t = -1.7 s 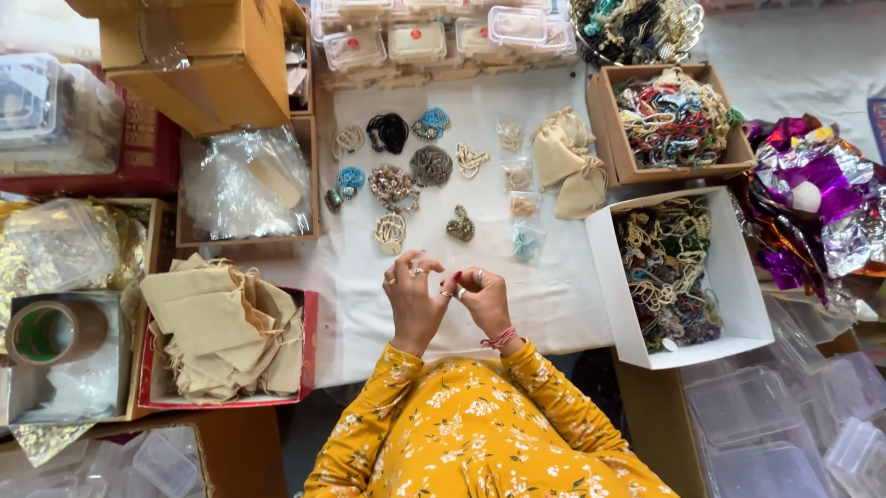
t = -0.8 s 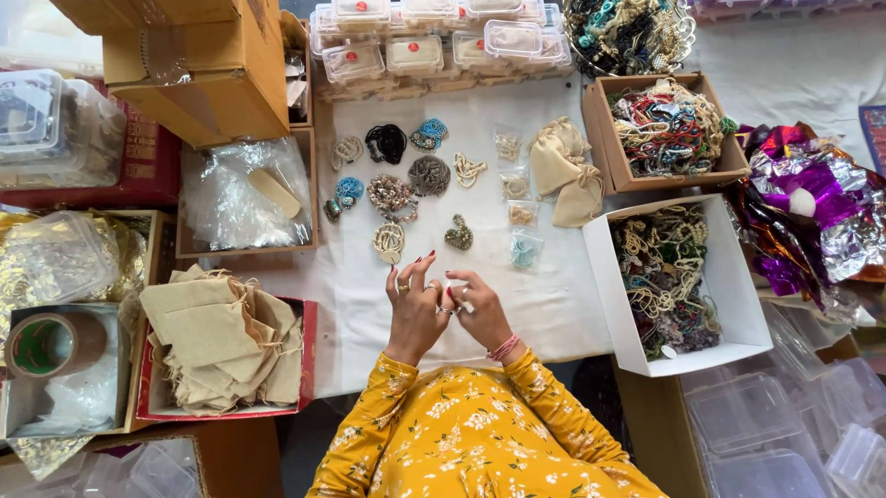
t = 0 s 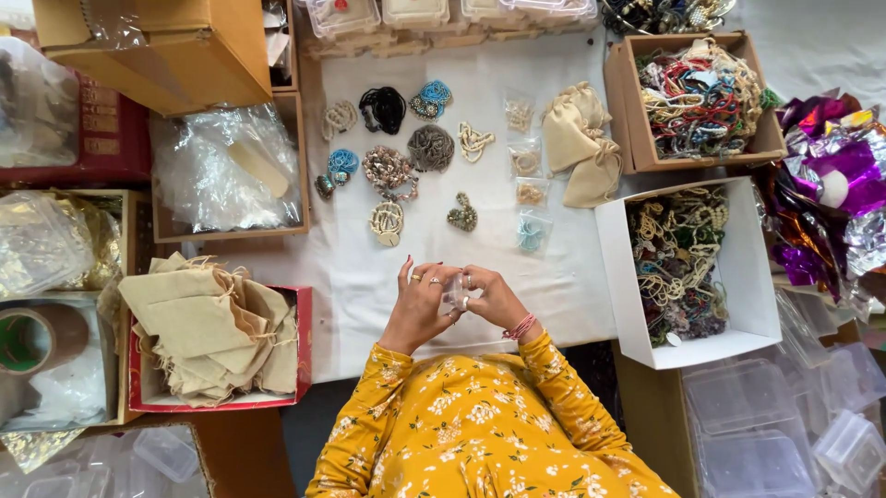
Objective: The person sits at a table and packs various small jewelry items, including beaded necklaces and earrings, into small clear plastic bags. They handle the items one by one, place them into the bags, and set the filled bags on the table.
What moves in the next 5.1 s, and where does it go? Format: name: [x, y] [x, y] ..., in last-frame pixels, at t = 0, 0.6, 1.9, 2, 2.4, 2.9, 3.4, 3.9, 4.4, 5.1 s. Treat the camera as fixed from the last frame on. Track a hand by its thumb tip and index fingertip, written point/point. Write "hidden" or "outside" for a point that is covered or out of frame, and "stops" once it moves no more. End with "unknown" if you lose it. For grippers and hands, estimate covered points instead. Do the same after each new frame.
small clear plastic bag: [453, 292] [412, 250] [438, 271] [440, 271] [442, 277] [441, 280] [440, 284] [448, 281] [459, 260] [450, 278]
cream and silver beaded bracelet: [339, 119] [339, 119] [471, 219] [465, 235] [462, 268] [459, 271] [444, 284] [451, 284] stops
left hand: [459, 310]/[457, 272] [434, 256]/[409, 232] [459, 278]/[431, 245] [460, 282]/[432, 248] [463, 289]/[432, 253] [467, 295]/[435, 258] [466, 293]/[436, 257] [467, 297]/[439, 248] [448, 278]/[448, 265] [448, 281]/[451, 273]
right hand: [457, 299]/[455, 292] [417, 172]/[413, 153] [477, 219]/[476, 205] [482, 232]/[482, 218] [465, 269]/[463, 257] [456, 278]/[451, 265] [466, 281]/[455, 270] [473, 282]/[469, 275] [478, 276]/[476, 258] [462, 292]/[459, 287]

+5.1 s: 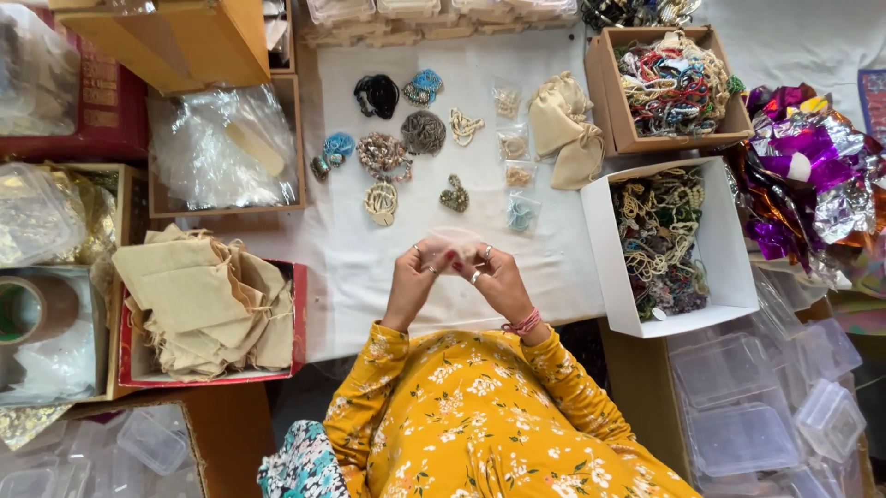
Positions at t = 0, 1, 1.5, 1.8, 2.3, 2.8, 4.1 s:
small clear plastic bag: [450, 252] [457, 259] [452, 259] [448, 263] [452, 249] [457, 260] [527, 228]
cream and silver beaded bracelet: [451, 260] [456, 266] [452, 267] [446, 271] [453, 253] [456, 266] [525, 231]
left hand: [449, 254]/[451, 248] [447, 259]/[453, 252] [444, 253]/[448, 255] [432, 245]/[441, 247] [439, 257]/[444, 234] [445, 253]/[446, 252] [434, 250]/[434, 241]
right hand: [462, 265]/[459, 261] [476, 249]/[472, 245] [467, 252]/[467, 251] [469, 247]/[470, 241] [467, 259]/[461, 238] [469, 254]/[466, 243] [537, 221]/[543, 211]

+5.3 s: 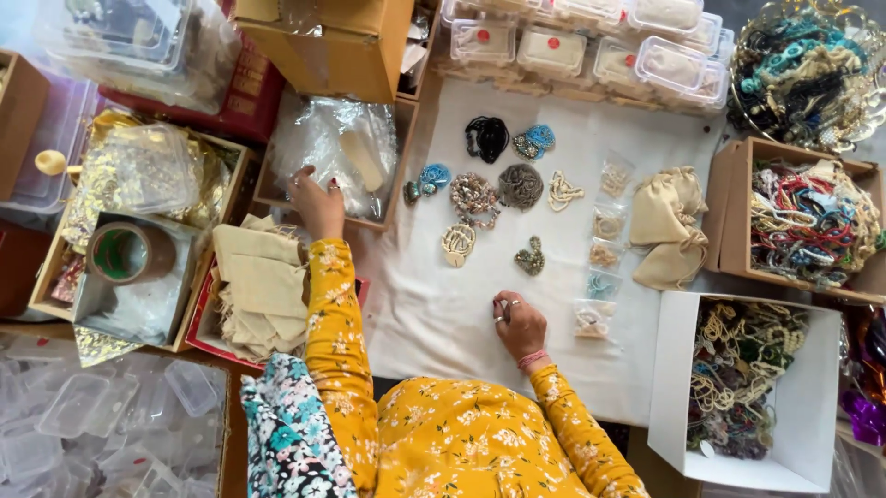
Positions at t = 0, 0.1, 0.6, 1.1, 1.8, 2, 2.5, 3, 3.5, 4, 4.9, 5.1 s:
larger clear plastic bag: hidden hidden hidden [302, 193] [527, 298] [534, 309] [557, 291] [521, 304] [522, 306] [516, 292] [519, 334] [511, 334]
left hand: [333, 183]/[309, 167] [332, 182]/[302, 167] [304, 179]/[280, 166] [328, 223]/[316, 199] [499, 324]/[499, 319] [497, 318]/[496, 313] [519, 335]/[512, 321] [487, 310]/[478, 278] [483, 305]/[487, 301] [475, 294]/[469, 283] [504, 320]/[492, 325] [508, 326]/[497, 333]
right hand: [498, 304]/[498, 298] [499, 303]/[499, 297] [501, 303]/[502, 300] [500, 304]/[503, 299] [549, 311]/[540, 291] [575, 310]/[565, 290] [567, 312]/[562, 295] [555, 320]/[551, 306] [564, 315]/[557, 311] [555, 317]/[546, 312] [535, 328]/[547, 330] [515, 344]/[519, 331]

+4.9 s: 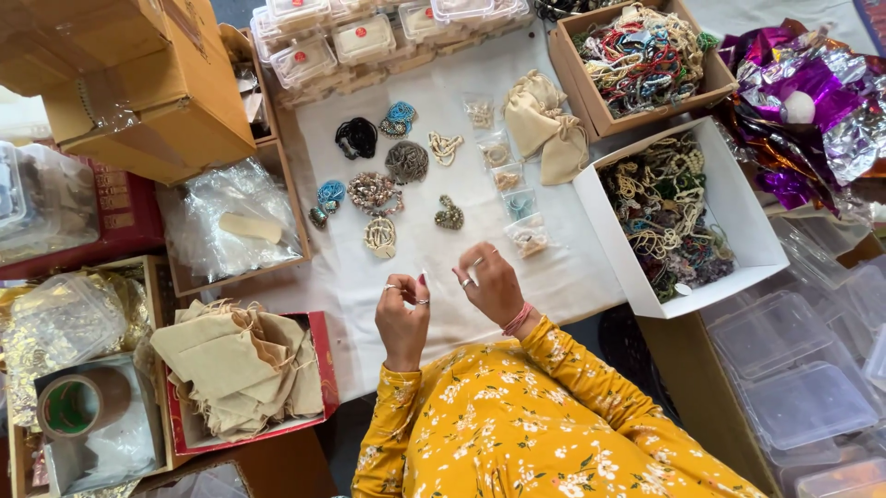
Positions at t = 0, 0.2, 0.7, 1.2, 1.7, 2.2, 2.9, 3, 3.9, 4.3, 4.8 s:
larger clear plastic bag: [442, 284] [435, 287] [444, 295] [455, 283] [452, 297] [443, 291] [397, 272] [395, 270] [410, 285] [417, 290] [427, 297]
grey beaded necklace: [406, 162] [406, 162] [406, 162] [406, 162] [406, 162] [406, 162] [406, 162] [400, 168] [438, 248] [436, 276] [432, 290]
left hand: [421, 278]/[415, 288] [430, 282]/[423, 293] [441, 290]/[436, 295] [465, 302]/[451, 299] [465, 321]/[453, 275] [451, 305]/[437, 269] [428, 281]/[357, 256] [426, 280]/[355, 255] [444, 293]/[371, 258] [444, 302]/[388, 259] [458, 310]/[412, 260]
right hand: [454, 272]/[463, 267] [445, 294]/[438, 281] [448, 303]/[432, 291] [447, 287]/[427, 272] [460, 296]/[439, 295] [452, 286]/[430, 285] [407, 185]/[388, 158] [410, 184]/[392, 168] [456, 238]/[439, 227] [443, 270]/[425, 269] [430, 305]/[423, 293]

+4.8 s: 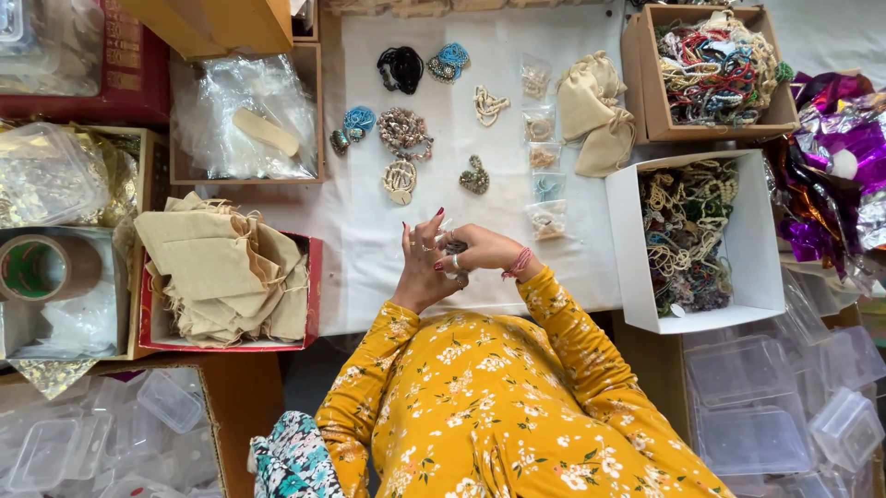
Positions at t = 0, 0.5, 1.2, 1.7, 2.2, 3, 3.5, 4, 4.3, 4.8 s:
larger clear plastic bag: [443, 256] [441, 250] [442, 245] [425, 229] [444, 214] [447, 224] [450, 237] [457, 234] [457, 250] [459, 249]
grey beaded necklace: [448, 250] [442, 257] [436, 245] [407, 236] [426, 235] [440, 239] [448, 244] [454, 249] [457, 263] [460, 259]
left hand: [469, 277]/[439, 215] [388, 229]/[433, 227] [389, 225]/[445, 220] [378, 220]/[408, 198] [417, 241]/[428, 204] [438, 250]/[427, 205] [377, 235]/[422, 222] [398, 231]/[434, 214] [444, 284]/[455, 237] [442, 264]/[450, 253]
right hand: [444, 265]/[438, 252] [468, 248]/[454, 244] [481, 237]/[463, 234] [495, 227]/[496, 210] [452, 254]/[453, 247] [460, 264]/[456, 236] [454, 256]/[456, 237] [474, 251]/[467, 229] [478, 269]/[466, 252] [483, 249]/[475, 240]

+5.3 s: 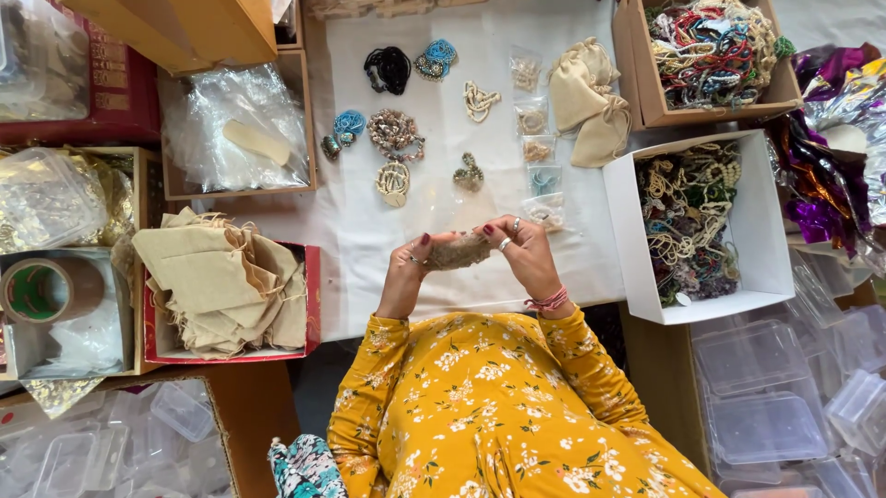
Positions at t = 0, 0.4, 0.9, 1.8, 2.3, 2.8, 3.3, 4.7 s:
larger clear plastic bag: [457, 232] [463, 227] [465, 230] [461, 248] [464, 237] [486, 241] [534, 238] [563, 241]
grey beaded necklace: [457, 250] [467, 249] [468, 254] [464, 252] [464, 240] [487, 243] [535, 239] [561, 243]
left hand: [427, 238]/[453, 240] [419, 235]/[431, 228] [427, 246]/[431, 219] [439, 250]/[428, 249] [447, 250]/[443, 227] [455, 249]/[465, 238] [508, 240]/[506, 244] [449, 251]/[459, 258]
right hand: [487, 230]/[479, 234] [498, 225]/[509, 203] [507, 233]/[486, 225] [487, 246]/[487, 237] [489, 249]/[484, 221] [510, 254]/[507, 233] [553, 247]/[559, 235] [587, 231]/[592, 223]

